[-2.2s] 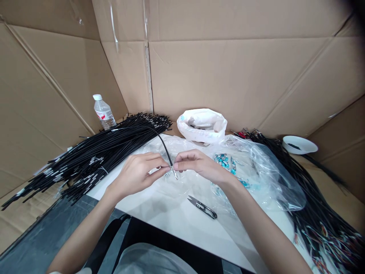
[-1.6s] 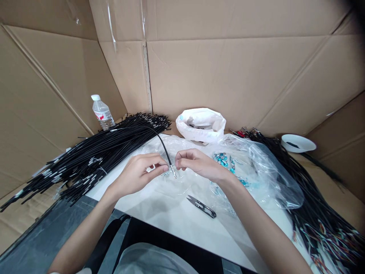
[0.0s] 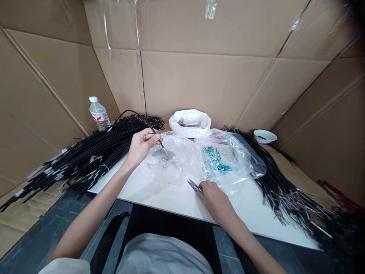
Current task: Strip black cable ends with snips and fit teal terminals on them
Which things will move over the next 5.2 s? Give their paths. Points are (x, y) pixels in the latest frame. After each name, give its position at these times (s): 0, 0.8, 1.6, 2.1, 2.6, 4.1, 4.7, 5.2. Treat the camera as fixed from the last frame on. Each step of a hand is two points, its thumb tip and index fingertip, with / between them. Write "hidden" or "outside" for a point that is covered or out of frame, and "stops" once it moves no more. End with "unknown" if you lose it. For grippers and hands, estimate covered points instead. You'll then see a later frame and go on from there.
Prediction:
black cable: (134, 112) (116, 115) (132, 118) (127, 119) (129, 121) (129, 117) stops
black thread snips: (197, 188) (180, 162) (177, 157) (176, 158) (180, 160) (175, 154) stops
left hand: (165, 134)/(160, 136) (167, 143)/(164, 144) (169, 144)/(167, 147) (168, 143)/(165, 147) (169, 144)/(167, 147) (168, 141)/(167, 144) stops
right hand: (202, 192)/(201, 193) (181, 162)/(177, 166) (180, 158)/(175, 162) (176, 157)/(174, 159) (177, 156)/(174, 163) (172, 150)/(173, 157) stops

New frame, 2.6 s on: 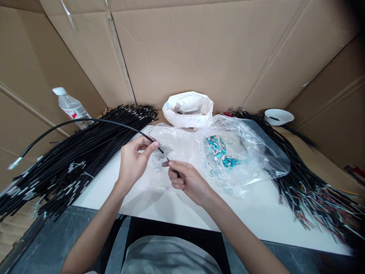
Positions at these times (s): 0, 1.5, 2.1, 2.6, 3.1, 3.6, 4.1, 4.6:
black cable: (94, 119) (95, 113) (98, 111) (98, 113) (102, 113) (97, 114) (115, 113) (138, 91)
black thread snips: (172, 166) (168, 154) (168, 155) (168, 154) (168, 154) (170, 155) (175, 157) (172, 158)
left hand: (158, 143)/(156, 147) (158, 139)/(157, 142) (159, 140)/(158, 143) (158, 140)/(156, 142) (160, 141)/(157, 143) (156, 139)/(154, 142) (156, 141)/(153, 143) (154, 138)/(152, 128)
right hand: (168, 161)/(166, 168) (164, 149)/(167, 157) (166, 151)/(169, 158) (166, 150)/(170, 157) (166, 150)/(169, 156) (170, 152)/(172, 159) (172, 150)/(174, 161) (168, 152)/(171, 164)

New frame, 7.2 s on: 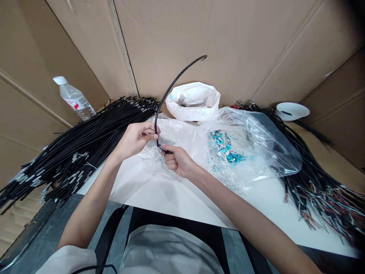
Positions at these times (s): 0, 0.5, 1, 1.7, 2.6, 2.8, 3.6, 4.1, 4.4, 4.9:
black cable: (170, 87) (176, 79) (178, 78) (181, 77) (153, 84) (156, 83) (152, 82) (151, 84) (140, 72) (136, 101)
black thread snips: (166, 151) (166, 152) (167, 150) (168, 148) (169, 150) (169, 150) (168, 148) (169, 147) (169, 146) (172, 145)
left hand: (160, 137)/(159, 136) (159, 137)/(157, 137) (162, 136)/(159, 136) (158, 135)/(157, 135) (161, 131)/(158, 127) (161, 131)/(158, 127) (159, 131)/(159, 129) (159, 132)/(160, 130) (157, 132)/(157, 130) (155, 131)/(153, 130)
right hand: (163, 146)/(167, 152) (163, 147)/(167, 155) (164, 147)/(169, 153) (166, 146)/(170, 152) (167, 144)/(169, 154) (166, 144)/(168, 154) (166, 143)/(169, 151) (166, 142)/(171, 149) (167, 142)/(172, 148) (170, 142)/(173, 151)

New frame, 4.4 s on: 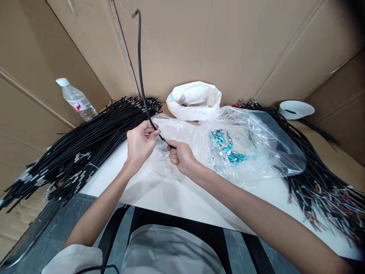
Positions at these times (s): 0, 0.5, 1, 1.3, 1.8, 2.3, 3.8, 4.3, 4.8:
black cable: (140, 72) (136, 101) (115, 109) (115, 122) (105, 131) (93, 146) (89, 166) (89, 165) (93, 161)
black thread snips: (170, 145) (173, 145) (179, 136) (181, 135) (182, 134) (186, 134) (184, 142) (188, 149) (194, 155)
left hand: (157, 132)/(158, 130) (155, 131)/(153, 130) (155, 127)/(148, 128) (154, 133)/(146, 133) (148, 135)/(140, 138) (148, 132)/(144, 139) (153, 137)/(146, 143) (151, 137)/(145, 145) (152, 140)/(144, 151)
right hand: (168, 142)/(172, 147) (171, 142)/(173, 151) (174, 137)/(177, 146) (168, 139)/(175, 142) (167, 137)/(171, 141) (168, 135)/(173, 138) (167, 142)/(174, 153) (185, 146)/(182, 158) (189, 158)/(194, 161)

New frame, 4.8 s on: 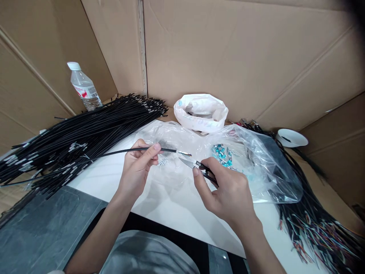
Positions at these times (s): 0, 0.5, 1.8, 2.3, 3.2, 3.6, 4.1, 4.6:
black cable: (97, 156) (103, 154) (88, 162) (90, 163) (103, 164) (104, 169) (101, 166) (102, 155)
black thread snips: (201, 167) (198, 163) (178, 149) (181, 153) (204, 158) (205, 162) stops
left hand: (162, 144)/(150, 154) (163, 146)/(150, 156) (156, 142)/(146, 151) (157, 141)/(150, 147) (169, 149)/(160, 154) (170, 149)/(161, 159) (169, 146)/(165, 153) (166, 143)/(161, 162)
right hand: (196, 169)/(200, 174) (193, 164)/(198, 171) (184, 153)/(192, 170) (186, 156)/(195, 170) (188, 152)/(186, 155) (186, 156)/(184, 158) (188, 156)/(188, 167) (186, 160)/(186, 164)

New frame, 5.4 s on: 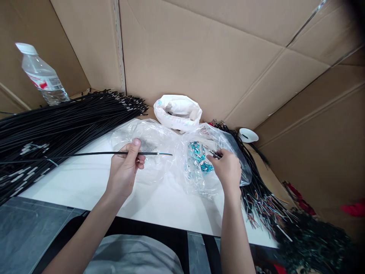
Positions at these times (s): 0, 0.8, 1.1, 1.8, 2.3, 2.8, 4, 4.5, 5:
black cable: (80, 155) (98, 149) (98, 149) (94, 150) (92, 151) (92, 151) (83, 139) (77, 147) (67, 154)
black thread snips: (216, 154) (190, 157) (201, 160) (199, 175) (187, 173) (192, 171) (186, 161) (185, 168) (181, 180)
left hand: (143, 138)/(140, 152) (160, 151)/(143, 163) (162, 154)/(146, 165) (161, 155)/(147, 167) (158, 152)/(147, 167) (157, 150)/(145, 165) unknown
right hand: (208, 154)/(213, 157) (180, 161)/(187, 171) (188, 161)/(190, 167) (184, 166)/(184, 164) (178, 169)/(180, 161) (179, 167)/(179, 169) (171, 158)/(176, 169) (168, 167)/(175, 171) (165, 182)/(166, 183)

